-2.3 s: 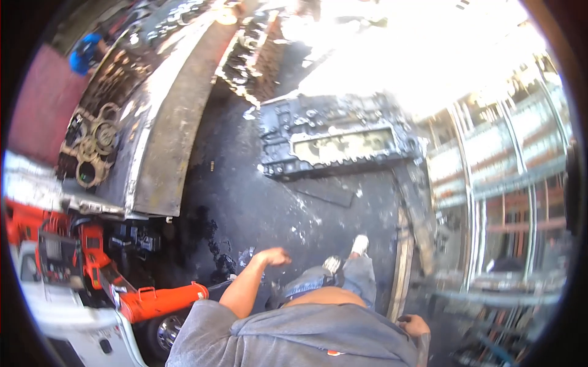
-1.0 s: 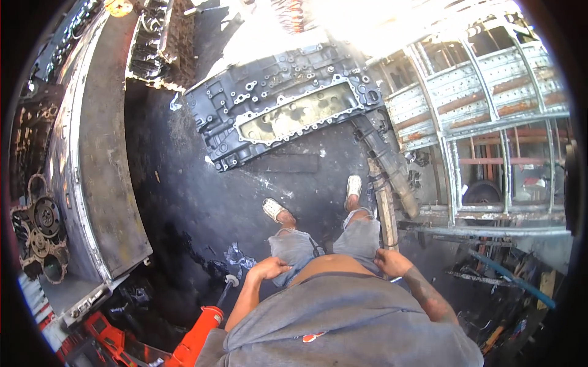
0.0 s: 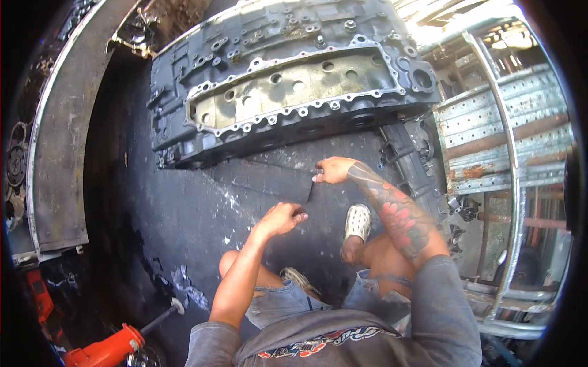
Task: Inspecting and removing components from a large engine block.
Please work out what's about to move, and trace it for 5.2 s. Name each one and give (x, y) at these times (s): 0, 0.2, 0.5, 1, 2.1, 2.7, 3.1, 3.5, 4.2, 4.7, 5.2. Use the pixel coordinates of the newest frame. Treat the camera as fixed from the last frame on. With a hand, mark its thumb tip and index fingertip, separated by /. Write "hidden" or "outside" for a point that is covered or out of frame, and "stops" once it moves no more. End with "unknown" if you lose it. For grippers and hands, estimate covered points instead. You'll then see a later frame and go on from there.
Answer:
left hand: (303, 217)/(299, 214) (305, 219)/(301, 215) (270, 170)/(264, 163) (268, 172)/(260, 162) (327, 257)/(325, 248) (321, 255)/(319, 245) (323, 253)/(320, 242) (325, 251)/(322, 241) (325, 249)/(322, 239) (315, 249)/(311, 240) (313, 248)/(310, 239)
right hand: (314, 183)/(320, 170) (325, 168)/(335, 150) (362, 166)/(376, 152) (387, 164)/(395, 162) (371, 162)/(374, 137) (354, 128)/(361, 101) (356, 120)/(365, 93) (364, 123)/(369, 94) (365, 123)/(370, 92) (366, 117)/(373, 94) (365, 113)/(369, 94)

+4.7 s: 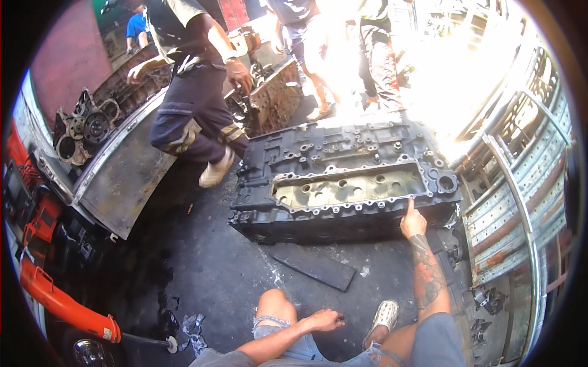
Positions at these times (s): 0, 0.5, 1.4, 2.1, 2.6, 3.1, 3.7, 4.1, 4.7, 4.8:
left hand: (343, 324)/(342, 319) (342, 323)/(341, 317) (345, 303)/(346, 292) (345, 333)/(347, 324) (344, 341)/(346, 334) (343, 335)/(345, 328) (342, 335)/(344, 328) (346, 318)/(345, 312) (332, 226)/(328, 209) (332, 229)/(328, 209)

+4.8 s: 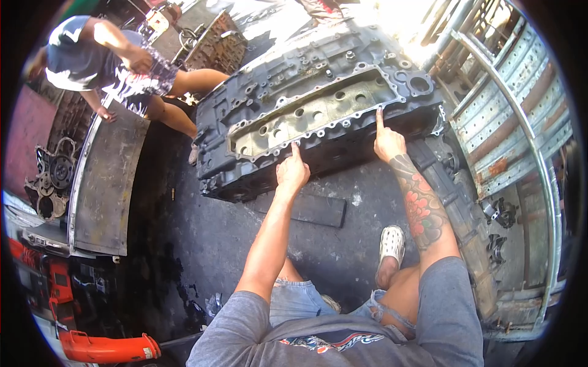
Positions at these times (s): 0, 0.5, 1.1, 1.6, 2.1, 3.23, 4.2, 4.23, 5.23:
white cloth rag: hidden (256, 94) (256, 94) (256, 94) (257, 95) (496, 211) (499, 265) (490, 257) (471, 225)
left hand: (302, 165)/(292, 145) (300, 163)/(294, 143) (301, 164)/(294, 144) (302, 159)/(297, 143) (286, 97)/(269, 88) (430, 199)/(445, 151) (487, 228)/(490, 225) (480, 213)/(484, 213) (383, 207)/(381, 205)
right hand: (381, 140)/(382, 109) (381, 140)/(382, 109) (380, 140)/(382, 110) (382, 139)/(384, 108) (386, 144)/(389, 112) (541, 232)/(535, 224) (499, 222)/(499, 212) (487, 212)/(487, 203) (450, 247)/(462, 219)

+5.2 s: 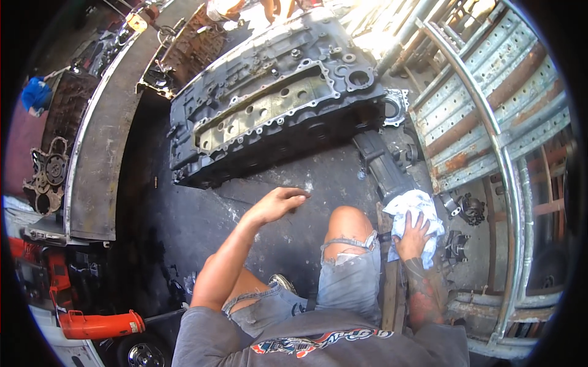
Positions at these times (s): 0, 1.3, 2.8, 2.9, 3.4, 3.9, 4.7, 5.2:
left hand: (304, 198)/(308, 196) (292, 213)/(295, 201) stops
right hand: (397, 239)/(410, 213) (398, 231)/(412, 202) (401, 223)/(414, 202) stops

